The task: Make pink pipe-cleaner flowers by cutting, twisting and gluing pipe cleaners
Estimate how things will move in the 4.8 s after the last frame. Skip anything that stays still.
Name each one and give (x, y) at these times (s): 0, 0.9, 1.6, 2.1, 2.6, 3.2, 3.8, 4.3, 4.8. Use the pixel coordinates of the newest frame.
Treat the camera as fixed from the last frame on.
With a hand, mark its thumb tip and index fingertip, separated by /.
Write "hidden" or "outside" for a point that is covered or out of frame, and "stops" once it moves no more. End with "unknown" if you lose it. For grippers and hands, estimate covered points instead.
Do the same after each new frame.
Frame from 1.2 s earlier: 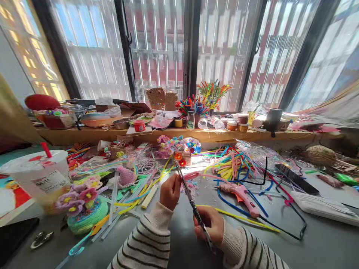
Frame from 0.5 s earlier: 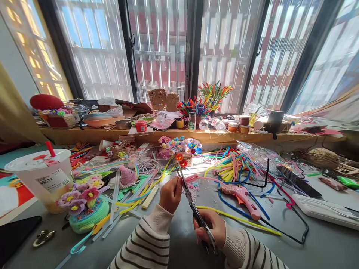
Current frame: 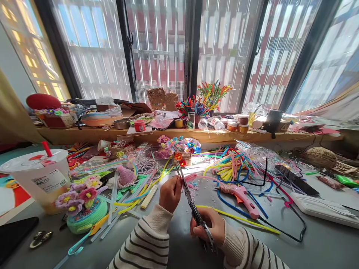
large black-handled scissors: (194, 209) (194, 206) (193, 204) (193, 203) (194, 204) (194, 205) (194, 203) (192, 201) (193, 200)
left hand: (180, 180)/(181, 189) (182, 178)/(180, 189) (179, 177)/(181, 183) (176, 176)/(179, 181) (176, 176)/(179, 182) (179, 177)/(180, 186) stops
right hand: (193, 230)/(195, 231) (190, 229)/(195, 225) (194, 223)/(195, 223) (199, 225)/(189, 217) (197, 227)/(191, 218) (192, 227)/(191, 218) (196, 228)/(195, 223) (191, 223)/(196, 220) (193, 217)/(196, 219)

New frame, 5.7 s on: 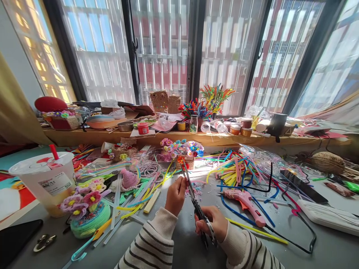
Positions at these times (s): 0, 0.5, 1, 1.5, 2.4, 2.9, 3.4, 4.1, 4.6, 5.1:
right hand: (194, 227)/(200, 225) (199, 222)/(196, 223) (202, 231)/(195, 215) (199, 226)/(196, 219) (199, 224)/(195, 219) (203, 226)/(195, 219) (203, 227)/(192, 218) (198, 226)/(199, 227) stops

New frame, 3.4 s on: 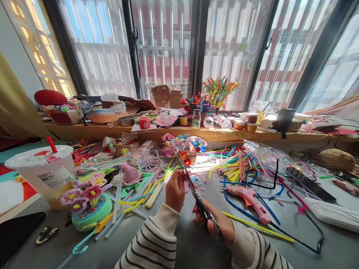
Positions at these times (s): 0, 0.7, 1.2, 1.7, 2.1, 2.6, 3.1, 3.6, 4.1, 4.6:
large black-handled scissors: (199, 201) (200, 203) (199, 203) (199, 203) (200, 204) (202, 202) (211, 199) (209, 200) (213, 199) (216, 197)
short trimmed pipe cleaner wire: (183, 170) (184, 171) (183, 170) (183, 171) (183, 170) (188, 173) (171, 173) (169, 175) hidden hidden
left hand: (183, 174)/(186, 179) (185, 175)/(188, 181) (185, 174)/(187, 179) (185, 175)/(187, 179) (185, 175)/(187, 180) (189, 176)/(190, 183) (172, 175)/(172, 177) (171, 182)/(171, 175) (189, 186)/(193, 185) (186, 174)/(186, 173)
right hand: (206, 224)/(195, 214) (201, 223)/(201, 223) (201, 222)/(201, 223) (200, 224)/(203, 222) (198, 225)/(203, 223) (197, 215)/(205, 220) (205, 206)/(209, 215) (204, 207)/(208, 217) (207, 203)/(210, 214) (210, 202)/(213, 213)

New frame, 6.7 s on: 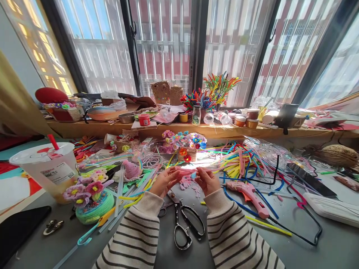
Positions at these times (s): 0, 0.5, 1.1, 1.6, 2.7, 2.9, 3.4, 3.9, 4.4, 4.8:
long pink pipe cleaner bundle: (183, 172) (184, 163) (185, 163) (185, 165) (171, 173) (185, 182) (190, 183) (193, 182) stops
left hand: (180, 173)/(181, 168) (183, 165)/(184, 162) (185, 165)/(185, 163) (188, 168)/(187, 165) (170, 160)/(171, 162) (188, 171)/(186, 169) (193, 177)/(188, 177) (193, 175)/(192, 177) (195, 180)/(194, 179) (194, 176)/(196, 181)
right hand: (200, 169)/(199, 168) (199, 169)/(197, 167) (190, 172)/(190, 167) (190, 172)/(190, 172) (193, 173)/(193, 180) (193, 170)/(188, 175) (196, 170)/(197, 181) (199, 168)/(198, 178) (203, 166)/(201, 176) (201, 167)/(199, 177)

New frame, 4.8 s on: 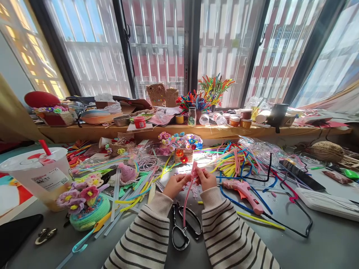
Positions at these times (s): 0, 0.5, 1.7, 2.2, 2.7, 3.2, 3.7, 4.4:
long pink pipe cleaner bundle: (191, 181) (189, 183) hidden (191, 182) (189, 182) (190, 183) (189, 182) (181, 177)
short trimmed pipe cleaner wire: hidden hidden hidden (185, 171) (187, 170) (190, 169) (192, 167) hidden
left hand: (191, 177)/(192, 182) (193, 180)/(192, 185) (190, 178)/(188, 183) (186, 171)/(185, 176) (192, 178)/(189, 179) (193, 177)/(191, 180) (191, 175)/(190, 178) (179, 167)/(179, 169)

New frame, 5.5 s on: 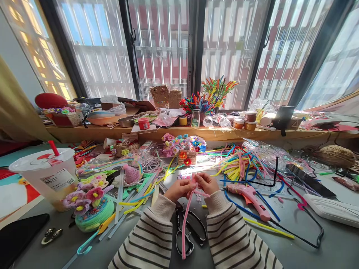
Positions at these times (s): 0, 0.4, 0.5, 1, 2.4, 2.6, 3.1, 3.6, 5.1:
long pink pipe cleaner bundle: (190, 195) (188, 186) (188, 186) (192, 195) (190, 193) (191, 194) (190, 194) (190, 193) (194, 187)
left hand: (197, 184)/(192, 189) (190, 177)/(189, 180) (190, 177)/(189, 179) (198, 185)/(197, 188) (194, 182)/(193, 187) (193, 182)/(192, 187) (192, 181)/(191, 184) (192, 183)/(191, 185) (191, 178)/(187, 174)
right hand: (196, 175)/(196, 178) (192, 178)/(191, 179) (192, 179)/(192, 181) (198, 177)/(197, 179) (191, 186)/(193, 191) (190, 187)/(193, 192) (192, 185)/(195, 190) (190, 187)/(195, 191) (197, 179)/(198, 182)

